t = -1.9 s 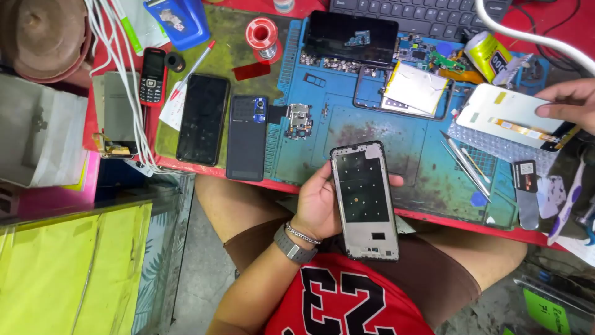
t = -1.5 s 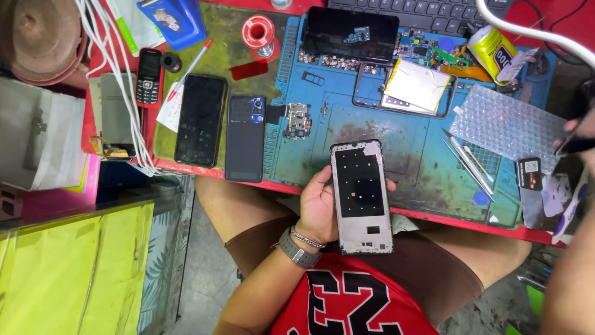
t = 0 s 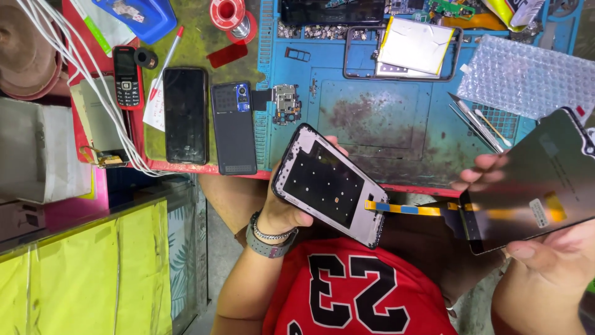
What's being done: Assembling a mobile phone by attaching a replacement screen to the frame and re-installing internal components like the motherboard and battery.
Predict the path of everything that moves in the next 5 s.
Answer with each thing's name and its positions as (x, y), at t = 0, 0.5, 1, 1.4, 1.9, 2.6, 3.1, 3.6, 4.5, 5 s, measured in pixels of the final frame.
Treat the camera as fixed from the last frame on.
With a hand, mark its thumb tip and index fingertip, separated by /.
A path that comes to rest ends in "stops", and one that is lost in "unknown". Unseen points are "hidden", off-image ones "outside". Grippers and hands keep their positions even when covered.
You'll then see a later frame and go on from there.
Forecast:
black and silver phone frame: (330, 187) (340, 185) (345, 184) (352, 189) (363, 177) (354, 152) (337, 143) (333, 143) (330, 139) (331, 138)
replacement screen with flex cable: (530, 184) (533, 188) (515, 192) (478, 189) (425, 153) (386, 139) (372, 127) (363, 128) stops
left hand: (307, 219)/(328, 142) (322, 224)/(332, 147) (329, 225)/(336, 144) (338, 233)/(340, 149) (357, 219)/(347, 131) (350, 169)/(347, 128) (329, 149)/(331, 125) (322, 147)/(326, 131) (320, 143)/(329, 126) (322, 142)/(331, 131)
right hand: (513, 246)/(507, 156) (504, 250)/(512, 152) (479, 249)/(492, 153) (451, 251)/(463, 156) (415, 220)/(422, 134) (388, 192)/(393, 121) (373, 174)/(374, 123) (369, 175)/(374, 124) (368, 172)/(377, 120) (368, 172)/(379, 121)

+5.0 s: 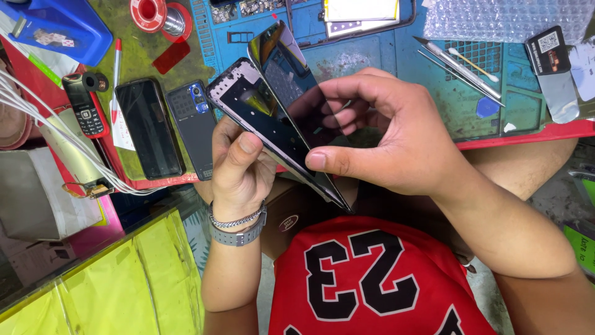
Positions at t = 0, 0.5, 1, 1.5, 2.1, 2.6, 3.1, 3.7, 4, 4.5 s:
black and silver phone frame: (271, 128) (270, 124) (270, 124) (272, 125) (282, 137) (283, 139) (283, 143) (288, 141) (278, 149) (277, 149)
replacement screen with flex cable: (295, 106) (294, 103) (295, 103) (293, 105) (292, 115) (289, 116) (288, 120) (289, 128) (279, 146) (278, 146)
left hand: (257, 136)/(273, 119) (254, 131)/(269, 101) (254, 131)/(271, 103) (260, 129)/(268, 105) (272, 129)/(276, 104) (272, 129)/(277, 104) (274, 130)/(279, 104) (265, 138)/(272, 93) (225, 142)/(268, 85) (220, 136)/(284, 85)
right hand: (311, 159)/(314, 97) (311, 157)/(314, 95) (310, 157)/(312, 97) (309, 158)/(310, 99) (308, 163)/(310, 103) (305, 164)/(308, 105) (305, 165)/(306, 107) (295, 178)/(295, 107) (385, 104)/(397, 52) (331, 183)/(344, 206)

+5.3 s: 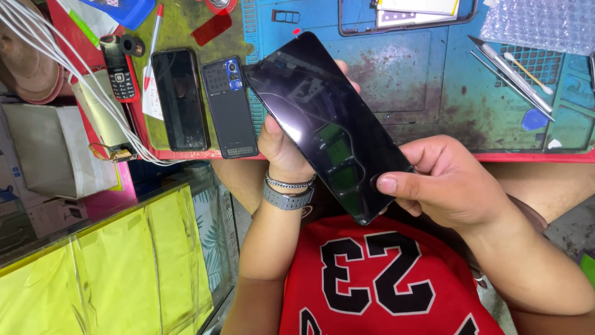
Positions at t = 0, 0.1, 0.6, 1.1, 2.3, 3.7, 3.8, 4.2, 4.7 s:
black and silver phone frame: (327, 130) (330, 129) (317, 146) (459, 151) (423, 178) (381, 173) (382, 175) (382, 178) (383, 189)
replacement screen with flex cable: (328, 128) (331, 127) (317, 144) (443, 162) (413, 196) (381, 184) (382, 187) (381, 190) (382, 206)
left hand: (274, 121)/(323, 60) (277, 132)/(324, 61) (265, 180)/(293, 81) (347, 191)/(356, 116) (419, 187)/(422, 164) (338, 179)/(339, 156) (337, 179)/(339, 158) (336, 181)/(335, 161) (349, 200)/(340, 166)
right hand: (382, 180)/(396, 194) (389, 173)/(397, 191) (382, 176)/(361, 191) (476, 163)/(468, 146) (440, 189)/(418, 181) (434, 195)/(434, 191) (434, 196)/(435, 188) (427, 192)/(433, 181) (424, 206)/(437, 199)

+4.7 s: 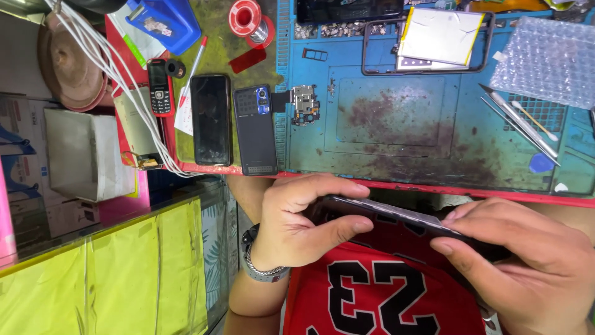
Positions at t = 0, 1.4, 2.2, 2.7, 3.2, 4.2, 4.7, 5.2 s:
black and silver phone frame: (400, 218) (406, 224) (404, 226) (401, 224) (403, 213) (448, 248) (447, 245) (442, 236)
replacement screen with flex cable: (398, 233) (401, 230) (403, 232) (400, 231) (401, 226) (448, 253) (447, 250) (437, 242)
left hand: (369, 225)/(363, 194) (382, 228)/(375, 213) (369, 229)/(361, 212) (360, 224)/(353, 208) (358, 208)/(354, 195) (425, 252)/(432, 236) (423, 246)/(430, 231) (423, 245)/(428, 223)
right hand: (436, 237)/(448, 231) (411, 229)/(429, 221) (442, 246)/(457, 231) (448, 253)/(464, 231) (457, 238)/(470, 222) (432, 258)/(434, 239) (429, 256)/(432, 238) (428, 244)/(431, 230)

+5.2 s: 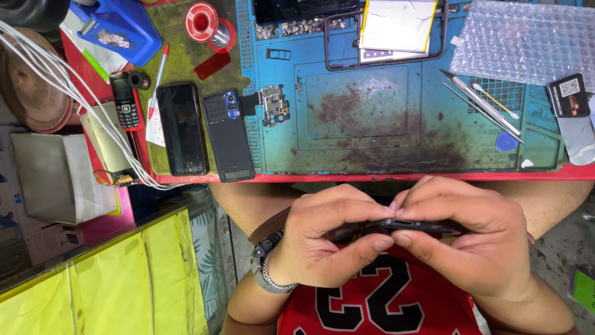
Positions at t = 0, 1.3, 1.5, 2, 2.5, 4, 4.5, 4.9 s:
black and silver phone frame: (405, 226) (390, 216) (365, 190) (378, 190) (372, 188) (368, 216) stops
replacement screen with flex cable: (402, 232) (386, 223) (366, 202) (376, 206) (371, 207) (369, 227) stops
left hand: (386, 237)/(390, 214) (380, 226)/(381, 205) (330, 188)/(330, 172) (325, 199)/(328, 182) (323, 202)/(321, 187) (349, 228)/(344, 211) (358, 230)/(352, 213) (354, 231)/(351, 214)
right hand: (396, 235)/(397, 221) (395, 229)/(397, 198) (411, 228)/(426, 157) (418, 215)/(444, 183) (425, 208)/(440, 187) (400, 229)/(415, 204) (406, 225)/(420, 208) (405, 223)/(421, 198)

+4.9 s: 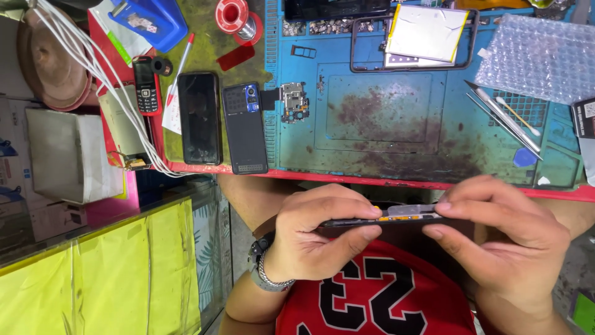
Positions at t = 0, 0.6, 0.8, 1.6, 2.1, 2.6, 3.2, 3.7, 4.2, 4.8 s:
black and silver phone frame: (390, 219) (382, 200) (399, 210) (409, 212) (412, 201) (420, 217) (425, 222) (428, 223) (428, 228) (423, 238)
replacement screen with flex cable: (392, 226) (382, 208) (399, 217) (409, 218) (404, 238) (420, 224) (425, 228) (428, 228) (429, 233) (423, 243)
left hand: (377, 228)/(375, 212) (387, 217)/(379, 195) (406, 230)/(397, 202) (403, 226)/(404, 206) (393, 207)/(404, 198) (405, 236)/(411, 208) (412, 248)/(411, 208) (409, 240)/(409, 214) (405, 243)/(411, 219) (401, 246)/(407, 226)
right hand: (423, 226)/(442, 202) (424, 226)/(429, 195) (430, 224)/(430, 198) (435, 223)/(441, 207) (434, 214)/(441, 199) (452, 224)/(452, 204) (455, 232)/(459, 210) (440, 235)/(448, 212) (437, 243)/(449, 217) (436, 250)/(446, 227)

